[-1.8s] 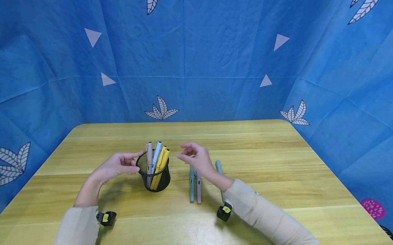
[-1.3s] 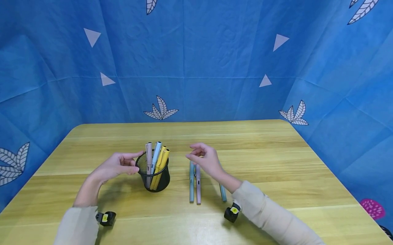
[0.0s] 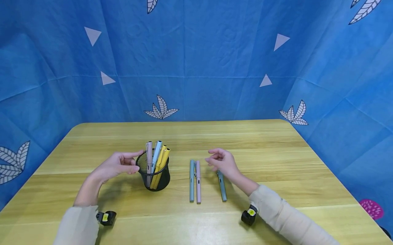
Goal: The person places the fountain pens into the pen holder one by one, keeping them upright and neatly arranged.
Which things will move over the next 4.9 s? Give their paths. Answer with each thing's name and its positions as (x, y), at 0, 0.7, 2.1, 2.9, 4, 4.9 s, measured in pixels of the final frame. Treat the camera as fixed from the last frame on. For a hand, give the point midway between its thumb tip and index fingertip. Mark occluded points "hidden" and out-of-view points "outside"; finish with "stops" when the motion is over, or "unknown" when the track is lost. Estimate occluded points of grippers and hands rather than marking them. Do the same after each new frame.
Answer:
teal fountain pen: (222, 182) (222, 182) (221, 181) (222, 180) (221, 176) (218, 169)
right hand: (209, 156) (216, 159) (217, 164) (217, 166) (218, 159) (218, 150)

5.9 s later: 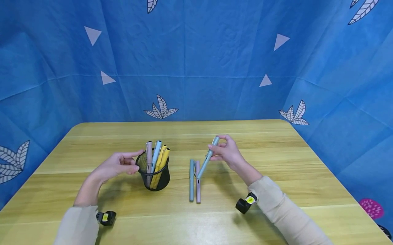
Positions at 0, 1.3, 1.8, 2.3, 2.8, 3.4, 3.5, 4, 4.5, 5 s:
teal fountain pen: (208, 158) (190, 149) (183, 147) (179, 144) (175, 145) (171, 150) (170, 151) (164, 161) (161, 165) (160, 168)
right hand: (214, 141) (200, 132) (196, 130) (192, 127) (186, 128) (178, 134) (177, 135) (170, 144) (167, 146) (164, 150)

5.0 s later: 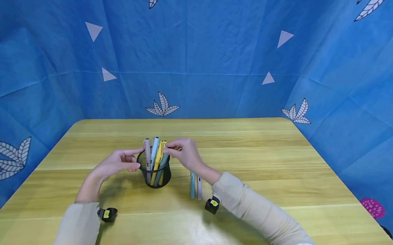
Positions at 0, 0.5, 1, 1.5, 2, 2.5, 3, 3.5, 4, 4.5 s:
right hand: (166, 148) (169, 147) (175, 147) (183, 148) (189, 150) (196, 152) (197, 156) (197, 159) (198, 161) (197, 163)

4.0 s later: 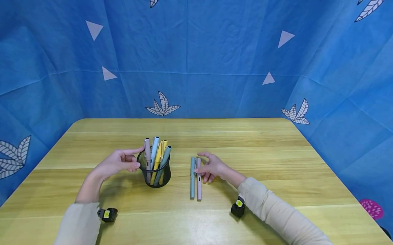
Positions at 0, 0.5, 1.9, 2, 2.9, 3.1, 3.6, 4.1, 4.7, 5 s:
lilac fountain pen: (199, 179) (199, 179) (200, 178) (200, 177) (199, 172) (198, 169) (196, 162) (192, 155) (184, 149) (180, 149)
right hand: (198, 161) (197, 163) (200, 163) (200, 162) (199, 155) (198, 153) (197, 146) (194, 138) (191, 132) (189, 133)

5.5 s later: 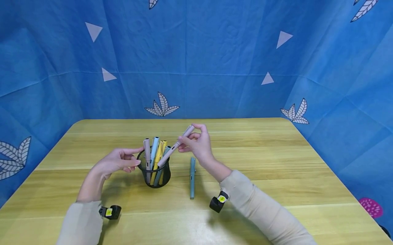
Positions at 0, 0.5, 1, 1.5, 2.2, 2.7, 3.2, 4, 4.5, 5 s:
lilac fountain pen: (176, 146) (172, 148) (167, 152) (159, 163) (160, 166) stops
right hand: (187, 130) (180, 132) (171, 138) (165, 146) (167, 149) (172, 145) (178, 146) (186, 148) (189, 150) (192, 154)

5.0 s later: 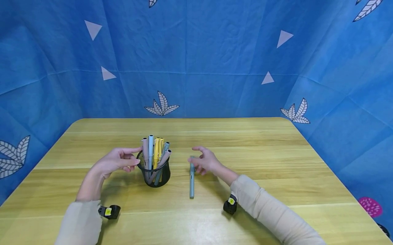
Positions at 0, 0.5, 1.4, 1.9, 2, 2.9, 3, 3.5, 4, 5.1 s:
teal fountain pen: (192, 178) (192, 178) (192, 176) (192, 177) (192, 178) (192, 179) (192, 178) (192, 175) (193, 165) (188, 146)
right hand: (191, 153) (191, 157) (192, 161) (192, 163) (192, 163) (192, 164) (191, 163) (193, 158) (194, 148) (196, 130)

